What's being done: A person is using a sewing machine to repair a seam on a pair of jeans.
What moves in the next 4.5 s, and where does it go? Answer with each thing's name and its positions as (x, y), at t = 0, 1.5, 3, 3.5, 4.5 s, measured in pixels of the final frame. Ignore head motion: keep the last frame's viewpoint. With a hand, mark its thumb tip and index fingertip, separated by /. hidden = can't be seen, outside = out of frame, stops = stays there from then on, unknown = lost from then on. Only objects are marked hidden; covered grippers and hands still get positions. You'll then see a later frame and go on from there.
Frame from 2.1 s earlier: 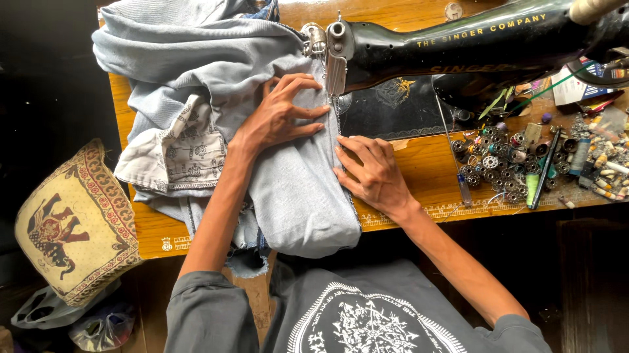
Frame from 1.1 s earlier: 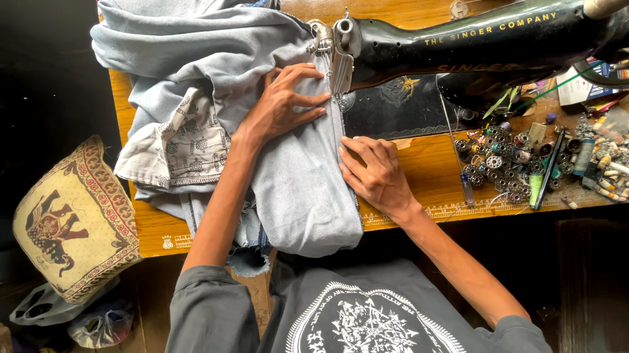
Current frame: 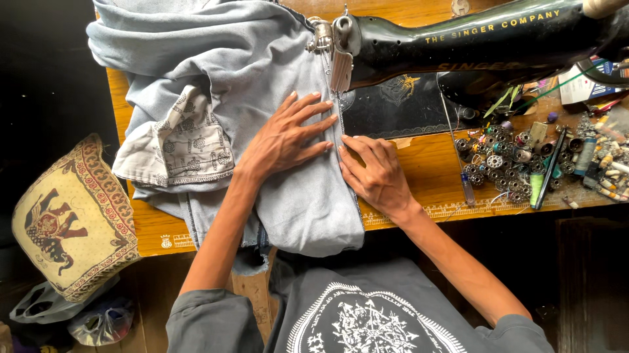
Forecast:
light blue jeans: (236, 113) (236, 108) (242, 120) (245, 119) (247, 122)
left hand: (331, 143)/(338, 120) (326, 136)/(334, 108) (269, 142)/(266, 140) (344, 172)/(356, 143) (332, 168)/(339, 155)
right hand: (341, 162)/(339, 149) (342, 161)/(339, 149) (356, 198)/(366, 166) (352, 203)/(349, 191) (332, 201)/(322, 203)

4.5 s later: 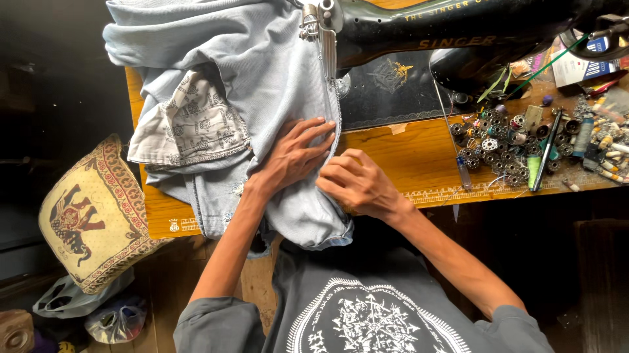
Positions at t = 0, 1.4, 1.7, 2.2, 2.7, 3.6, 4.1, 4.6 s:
light blue jeans: (248, 106) (249, 106) (249, 115) (240, 104) (240, 114) (234, 111) (231, 109) (232, 106)
sewing machine handwheel: (594, 34) (594, 34) (594, 34) outside (605, 19) stops
left hand: (329, 153)/(336, 140) (327, 164)/(344, 140) (339, 158)/(349, 140) (336, 153)/(346, 141) (336, 151)/(344, 138) (327, 146)/(335, 132) stops
right hand: (326, 179)/(317, 181) (374, 185)/(364, 180) (477, 138)/(467, 128) outside (415, 156)/(409, 148) (342, 175)/(339, 166) (340, 171)/(338, 163) (343, 169)/(338, 158)

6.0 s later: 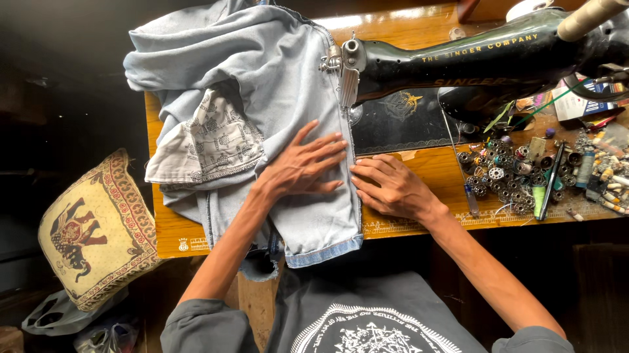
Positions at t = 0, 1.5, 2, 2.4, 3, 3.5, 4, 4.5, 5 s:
light blue jeans: (254, 126) (257, 118) (255, 119) (256, 116) (258, 110) stops
left hand: (340, 186)/(351, 158) (337, 163)/(349, 144) (339, 177)/(353, 147) (338, 173)/(351, 144) (337, 167)/(351, 138) (346, 186)/(351, 152) (339, 186)/(351, 145) (337, 179)/(351, 141) (337, 168)/(351, 136)

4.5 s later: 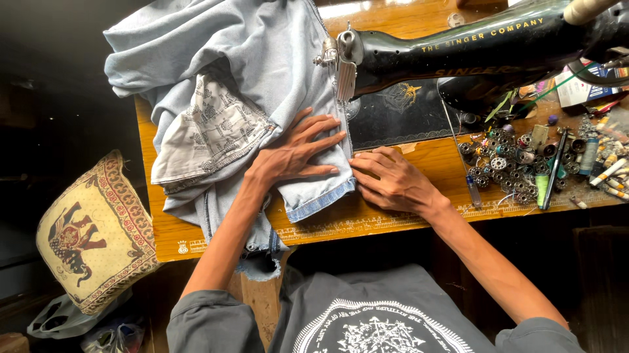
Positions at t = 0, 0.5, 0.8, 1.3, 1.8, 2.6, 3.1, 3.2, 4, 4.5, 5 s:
left hand: (335, 175)/(347, 135) (334, 164)/(347, 130) (333, 160)/(346, 127) (331, 156)/(343, 125) (326, 160)/(343, 150) (325, 156)/(347, 142) (354, 168)/(348, 143) (350, 160)/(346, 153) (348, 152)/(348, 148) (350, 146)/(353, 147) (353, 150)/(353, 157)
right hand: (357, 187)/(352, 174) (358, 185)/(352, 170) (357, 184)/(353, 168) (356, 185)/(351, 167) (357, 185)/(351, 166) (356, 149)/(350, 150) (351, 152)/(352, 150) (349, 151)/(348, 149) (357, 139)/(354, 137) (359, 143)/(355, 140) (359, 142)/(353, 144)

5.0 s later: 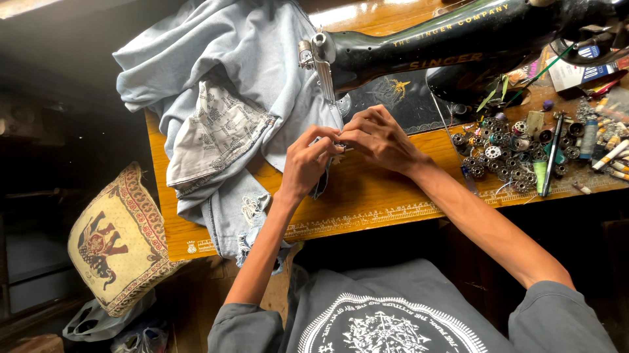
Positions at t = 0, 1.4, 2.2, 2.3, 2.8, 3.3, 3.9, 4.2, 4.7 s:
left hand: (341, 145)/(340, 151) (344, 134)/(344, 124) (313, 144)/(336, 118) (347, 147)/(348, 120) (343, 137)/(347, 129) (329, 150)/(331, 140) (338, 145)/(343, 136) (336, 139)/(338, 141) (335, 140)/(338, 136)
right hand: (345, 137)/(339, 139) (356, 122)/(355, 122) (352, 131)/(349, 129) (351, 132)/(348, 132) (353, 127)/(353, 131) (347, 156)/(353, 138) (352, 145)/(354, 143) (348, 144)/(352, 142) (349, 150)/(350, 149)

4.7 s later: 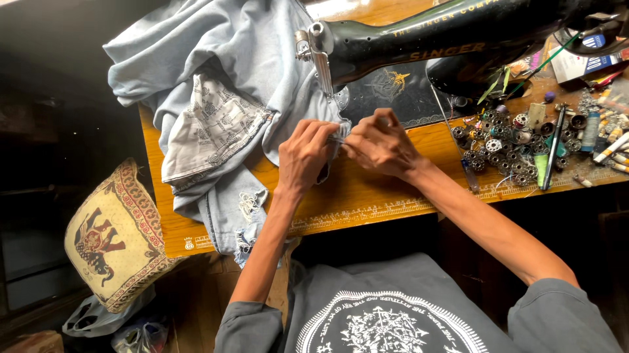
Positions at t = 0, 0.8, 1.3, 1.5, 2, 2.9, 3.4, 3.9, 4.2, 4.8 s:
left hand: (332, 134)/(335, 129) (333, 118)/(329, 131) (314, 115)/(320, 132) (321, 126)/(308, 107) (306, 125)/(310, 125) (318, 134)/(322, 130) (318, 139)/(325, 146) (322, 135)/(320, 140) (325, 134)/(319, 133) (323, 140)/(318, 146)
right hand: (346, 144)/(347, 143) (350, 135)/(336, 139) (341, 135)/(347, 116) (345, 126)/(342, 122) (338, 128)/(337, 122) (325, 124)/(323, 120) (323, 123)/(329, 129) (321, 126)/(328, 120) (320, 124)/(329, 127) (324, 126)/(326, 119)

